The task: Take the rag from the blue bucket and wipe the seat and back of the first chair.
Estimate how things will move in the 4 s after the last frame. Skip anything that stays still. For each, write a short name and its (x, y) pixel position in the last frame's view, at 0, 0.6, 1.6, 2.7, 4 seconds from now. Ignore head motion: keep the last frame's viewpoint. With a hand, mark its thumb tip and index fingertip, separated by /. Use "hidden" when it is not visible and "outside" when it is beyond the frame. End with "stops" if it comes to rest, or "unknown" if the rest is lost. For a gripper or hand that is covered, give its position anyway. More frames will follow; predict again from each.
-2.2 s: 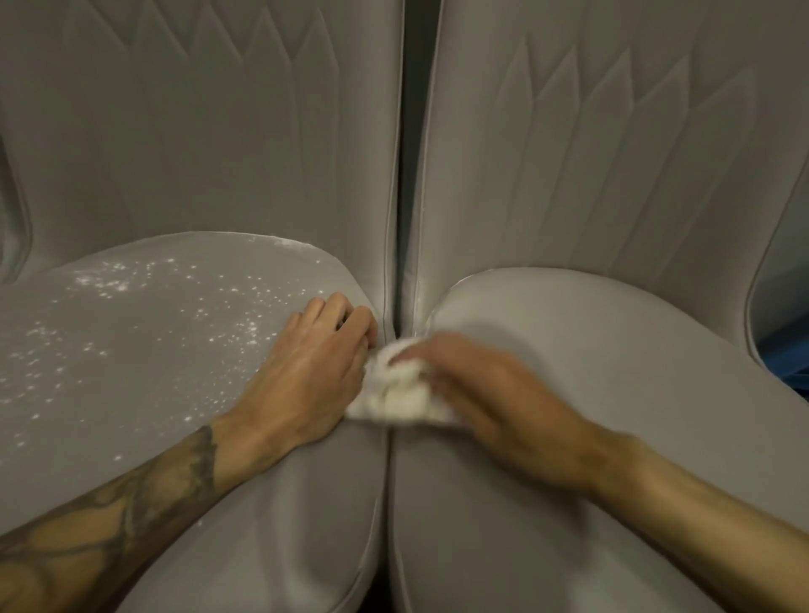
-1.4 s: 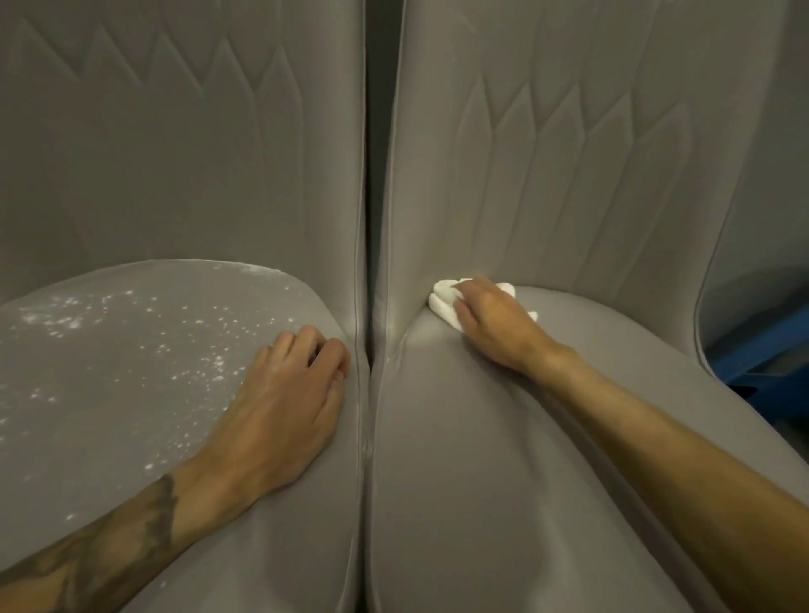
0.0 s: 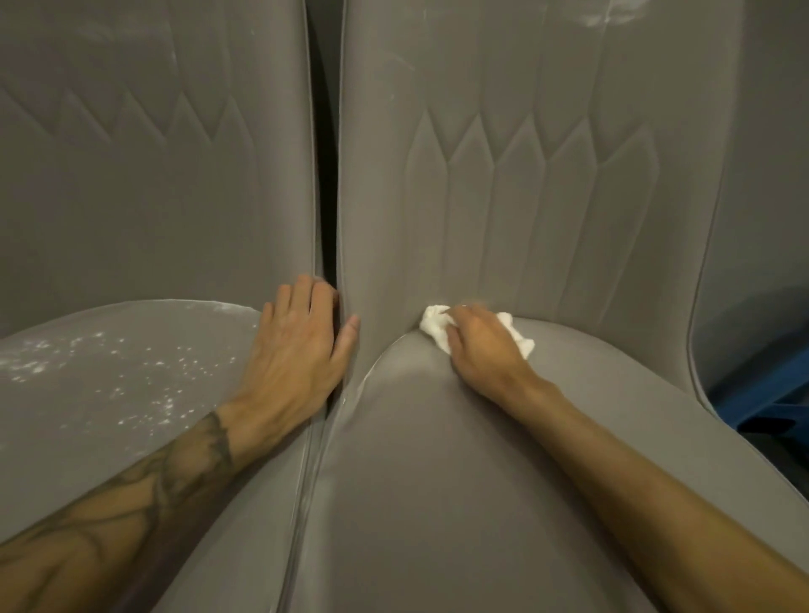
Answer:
white rag: (453, 327) (373, 406) (584, 174) outside outside
left hand: (351, 316)/(331, 309) (353, 300)/(333, 299) (400, 116)/(371, 45) (395, 65)/outside (397, 62)/outside
right hand: (448, 326)/(438, 336) (382, 409)/(365, 422) (576, 206)/(580, 162) (671, 17)/outside outside

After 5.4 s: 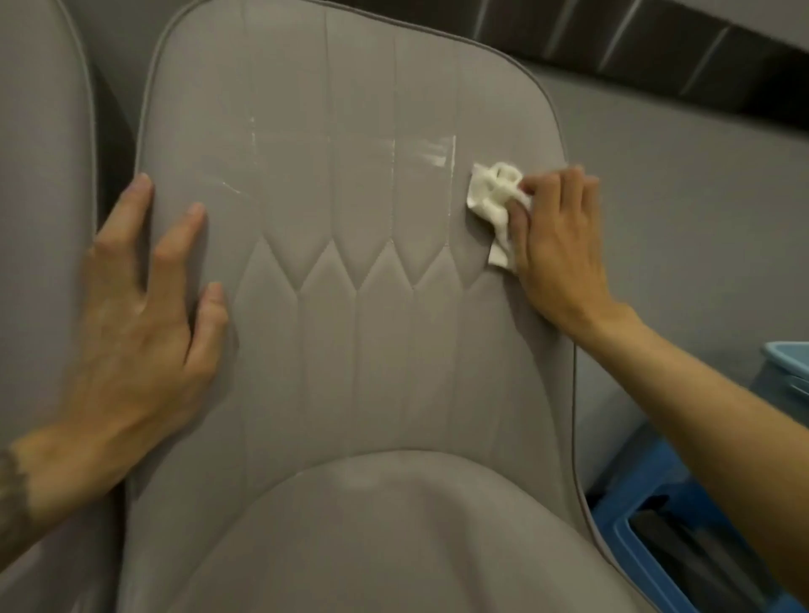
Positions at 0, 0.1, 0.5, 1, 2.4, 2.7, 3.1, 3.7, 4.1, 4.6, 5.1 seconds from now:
white rag: (499, 206) (499, 290) (497, 331) (487, 429) (406, 199) (439, 66) (434, 98) (393, 200) (408, 177) (404, 158) (431, 74)
left hand: (210, 281)/(181, 207) (207, 279)/(178, 207) (215, 284)/(182, 207) (212, 286)/(182, 207) (211, 289)/(182, 206) (215, 291)/(186, 208) (214, 292)/(185, 207) (214, 291)/(182, 207) (220, 294)/(190, 209) stops
right hand: (518, 203)/(528, 197) (515, 293)/(521, 280) (513, 334)/(518, 317) (498, 449)/(489, 422) (421, 205)/(430, 191) (455, 64)/(470, 66) (445, 97)/(464, 95) (409, 207)/(419, 191) (418, 183)/(435, 174) (421, 160)/(436, 147) (444, 77)/(463, 69)

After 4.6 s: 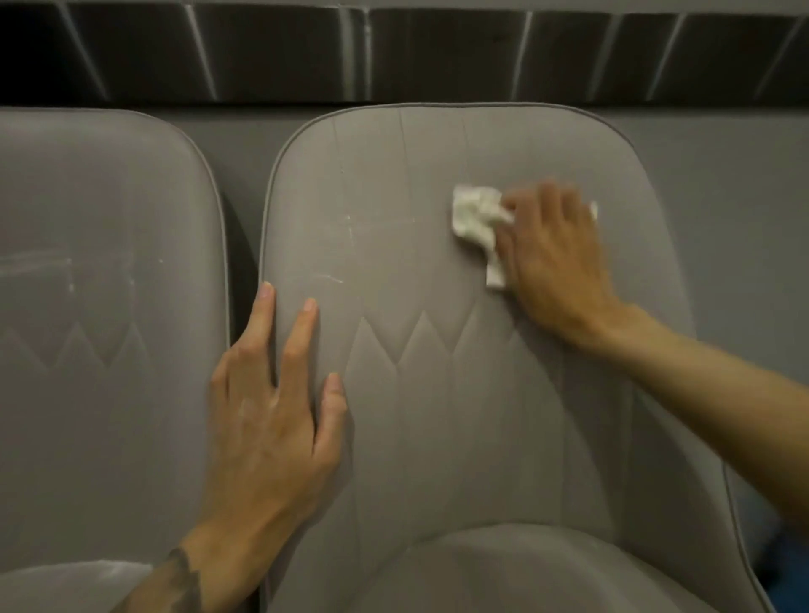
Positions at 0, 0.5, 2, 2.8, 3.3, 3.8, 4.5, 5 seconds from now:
white rag: (483, 222) (501, 142) (481, 443) (413, 137) (362, 189) (384, 277) (425, 403) (419, 387)
right hand: (501, 222)/(514, 206) (515, 144)/(532, 131) (497, 445)/(486, 417) (428, 136)/(446, 129) (379, 199)/(393, 185) (402, 290)/(407, 264) (441, 405)/(430, 384) (428, 391)/(426, 364)

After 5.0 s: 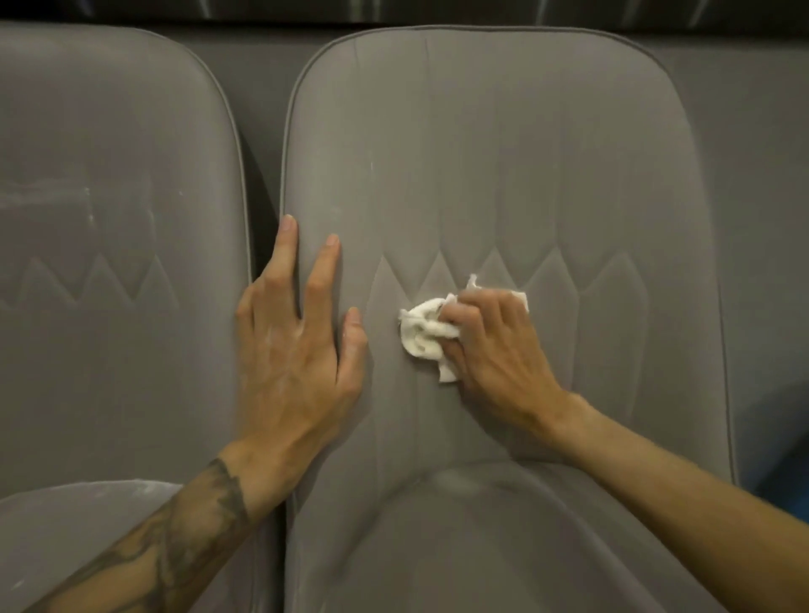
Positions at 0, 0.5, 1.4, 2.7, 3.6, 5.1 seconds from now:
white rag: (435, 330) (371, 104) (299, 115) (289, 178) (265, 589) (353, 555)
left hand: (346, 313)/(322, 241) (344, 312)/(325, 242) (276, 265)/(272, 230) (247, 324)/(223, 248) (249, 323)/(224, 249) (215, 478)/(212, 401)
right hand: (444, 335)/(443, 307) (390, 111)/(406, 98) (314, 127)/(330, 110) (305, 188)/(323, 167) (279, 572)/(279, 551) (355, 542)/(361, 532)

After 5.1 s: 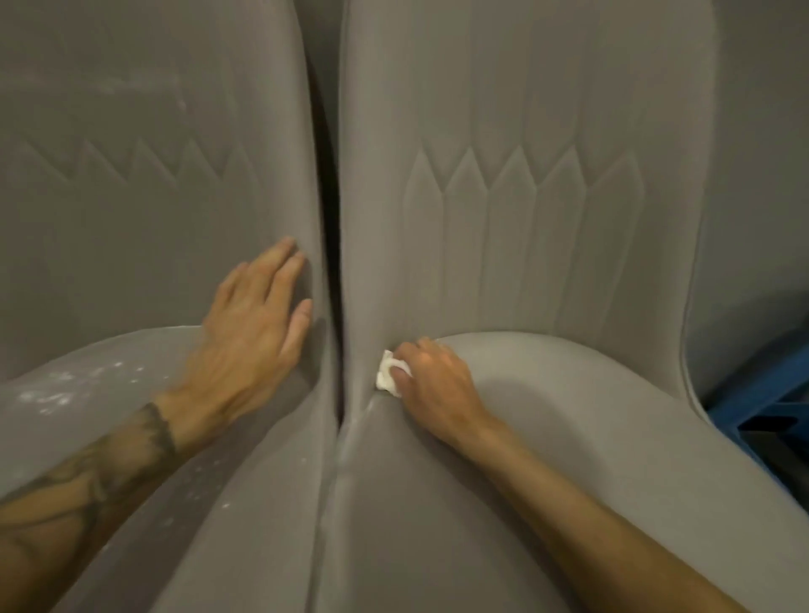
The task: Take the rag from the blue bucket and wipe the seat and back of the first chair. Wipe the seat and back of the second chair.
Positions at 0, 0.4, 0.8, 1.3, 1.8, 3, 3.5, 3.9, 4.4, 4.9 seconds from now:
white rag: (392, 373) (339, 393) (246, 388) (180, 417) (226, 385) (181, 369) (212, 354) (205, 369) (235, 381) (180, 420)
left hand: (303, 304)/(294, 256) (239, 377)/(248, 336) (122, 406)/(154, 367) (24, 396)/(66, 372) outside/(31, 392) outside/(37, 385) outside/(34, 387) outside/(37, 387) (3, 411)/(36, 389) outside/(33, 388)
right hand: (395, 363)/(397, 362) (351, 387)/(359, 384) (251, 382)/(272, 372) (166, 419)/(229, 409) (233, 378)/(260, 364) (185, 368)/(208, 355) (212, 353)/(242, 345) (198, 368)/(237, 362) (231, 380)/(265, 369) (179, 421)/(203, 403)

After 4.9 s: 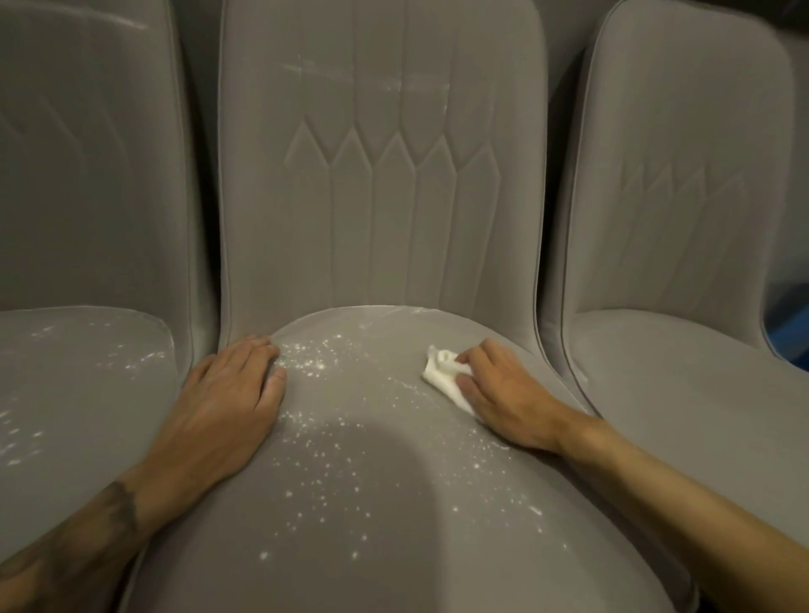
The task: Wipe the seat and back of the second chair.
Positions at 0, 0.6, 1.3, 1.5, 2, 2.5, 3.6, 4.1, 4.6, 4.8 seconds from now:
white rag: (446, 375) (492, 365) (484, 428) (502, 402) (455, 475) (472, 489) (426, 462) (469, 381) (459, 349) (403, 383)
right hand: (460, 373)/(457, 361) (506, 362)/(504, 353) (501, 425)/(488, 410) (518, 398)/(516, 386) (479, 479)/(474, 462) (500, 493)/(488, 480) (446, 462)/(445, 449) (481, 376)/(494, 377) (473, 345)/(485, 343) (417, 381)/(422, 368)

